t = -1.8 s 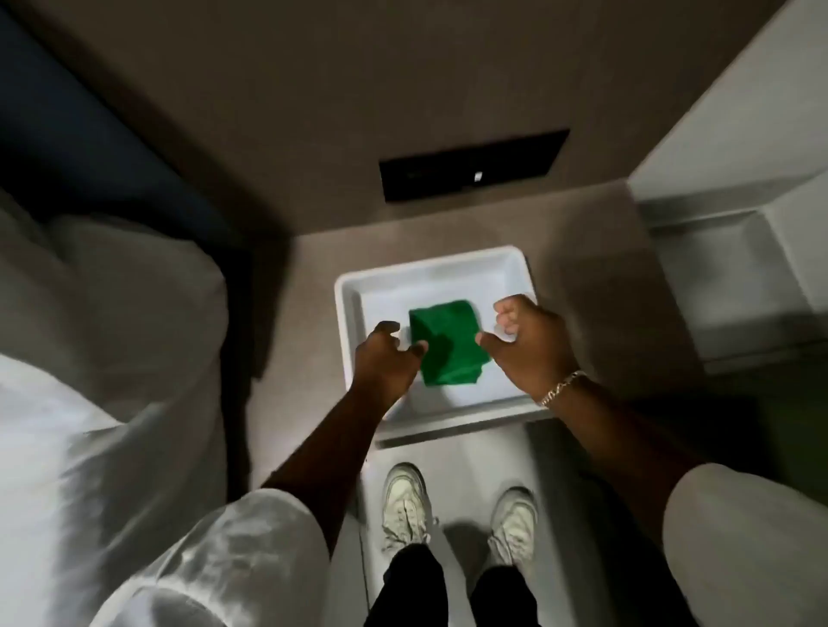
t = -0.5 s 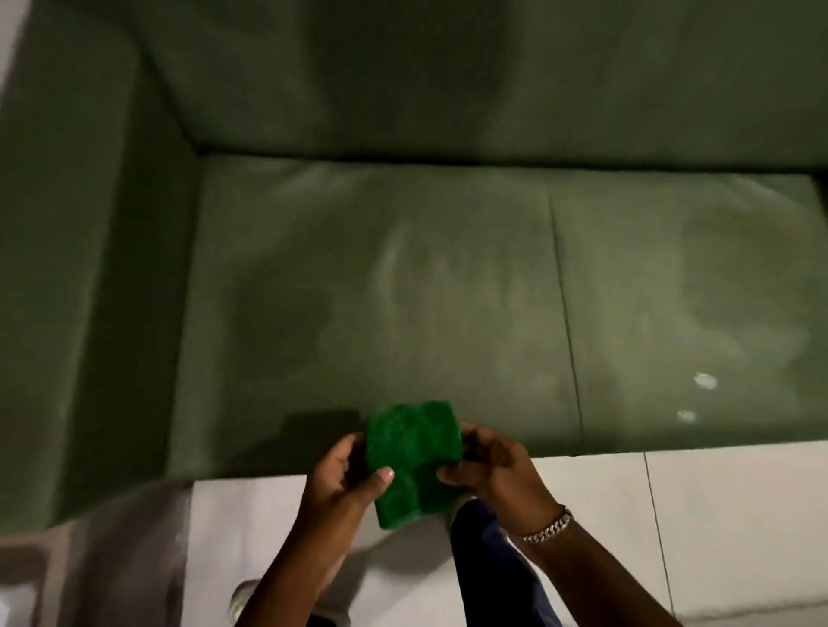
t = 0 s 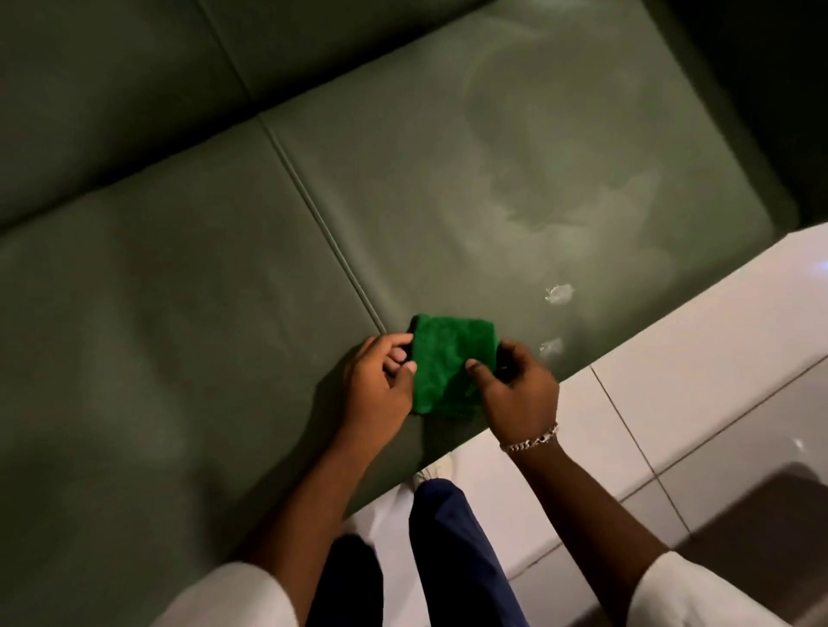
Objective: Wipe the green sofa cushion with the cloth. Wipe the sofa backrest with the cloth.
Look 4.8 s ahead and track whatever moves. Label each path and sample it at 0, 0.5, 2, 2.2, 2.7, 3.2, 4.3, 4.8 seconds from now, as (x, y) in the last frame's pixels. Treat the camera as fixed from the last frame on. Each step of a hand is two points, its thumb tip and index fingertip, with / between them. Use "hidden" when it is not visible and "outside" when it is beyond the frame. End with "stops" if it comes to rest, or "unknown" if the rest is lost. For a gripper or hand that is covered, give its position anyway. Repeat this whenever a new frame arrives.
green cloth: (453, 363) (508, 359) (334, 370) (299, 335) (270, 347) (2, 272) (176, 175) outside
left hand: (404, 366)/(409, 343) (394, 339)/(386, 279) (220, 387)/(167, 342) (219, 382)/(166, 339) (182, 395)/(125, 352) (28, 436)/outside (22, 434)/outside outside
right hand: (471, 365)/(490, 344) (478, 365)/(500, 330) (315, 410)/(294, 362) (270, 369)/(266, 322) (251, 391)/(242, 344) outside (154, 195)/(195, 168) outside

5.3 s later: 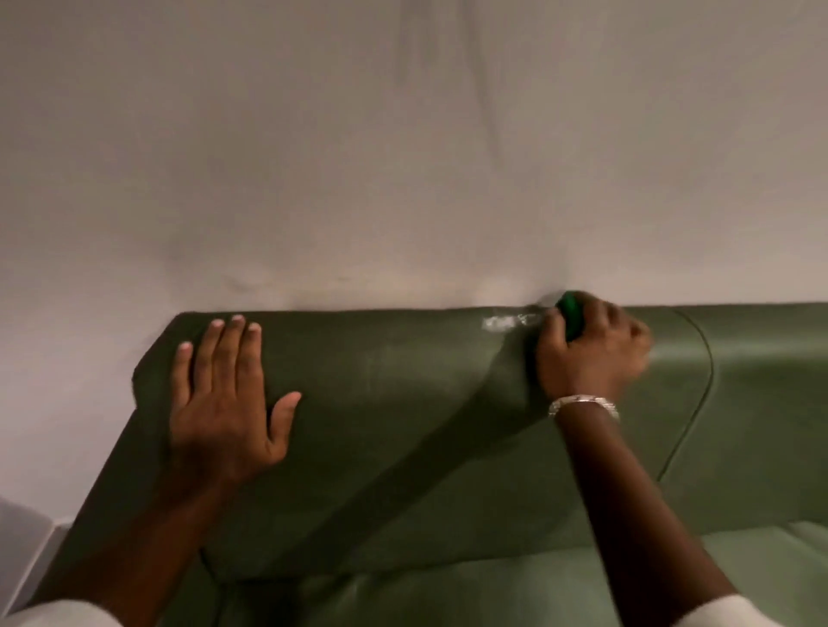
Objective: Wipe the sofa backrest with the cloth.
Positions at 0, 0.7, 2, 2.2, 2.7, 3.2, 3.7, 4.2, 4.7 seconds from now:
green cloth: (573, 319) (374, 324) (541, 345) (510, 368) (559, 538) (563, 500) (448, 579) outside outside
left hand: (286, 382)/(242, 330) (287, 390)/(245, 332) (268, 364)/(251, 318) (378, 354)/(385, 313) (431, 389)/(474, 345) (437, 385)/(474, 338) (446, 392)/(452, 320) (807, 408)/(757, 333) (812, 376)/(768, 319)
right hand: (558, 310)/(573, 300) (353, 345)/(367, 321) (521, 350)/(545, 324) (465, 369)/(500, 342) (560, 535)/(582, 549) (560, 497)/(586, 512) (458, 559)/(480, 555) outside outside

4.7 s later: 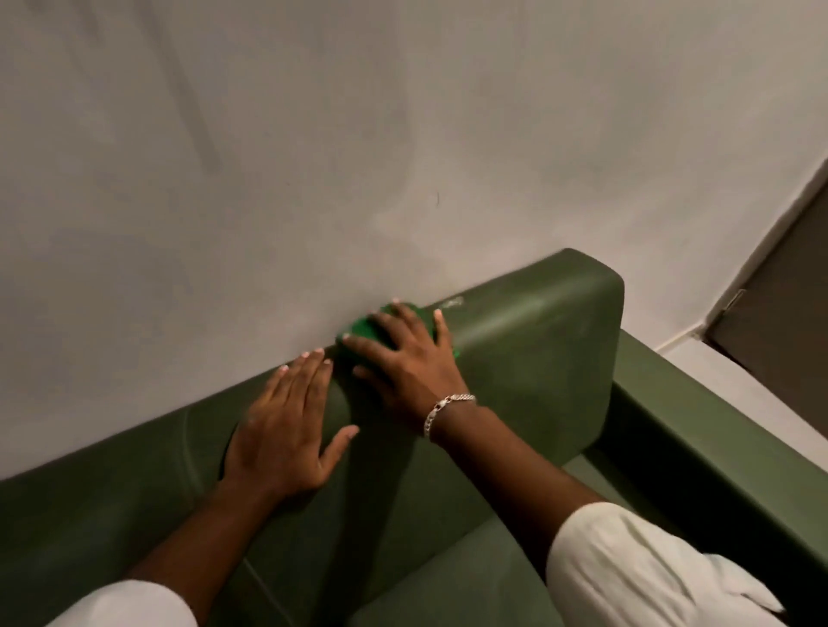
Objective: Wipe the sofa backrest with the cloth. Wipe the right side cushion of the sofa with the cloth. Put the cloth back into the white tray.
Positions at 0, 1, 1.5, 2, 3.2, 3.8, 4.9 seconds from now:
green cloth: (392, 332) (490, 290) (512, 281) (608, 307) outside outside hidden
left hand: (347, 425)/(314, 369) (350, 432)/(320, 371) (358, 403)/(321, 367) (511, 351)/(502, 290) (511, 453)/(535, 404) (454, 618)/(432, 542) unknown
right hand: (361, 366)/(353, 332) (471, 297)/(472, 283) (501, 293)/(493, 277) (599, 308)/(623, 298) outside outside unknown

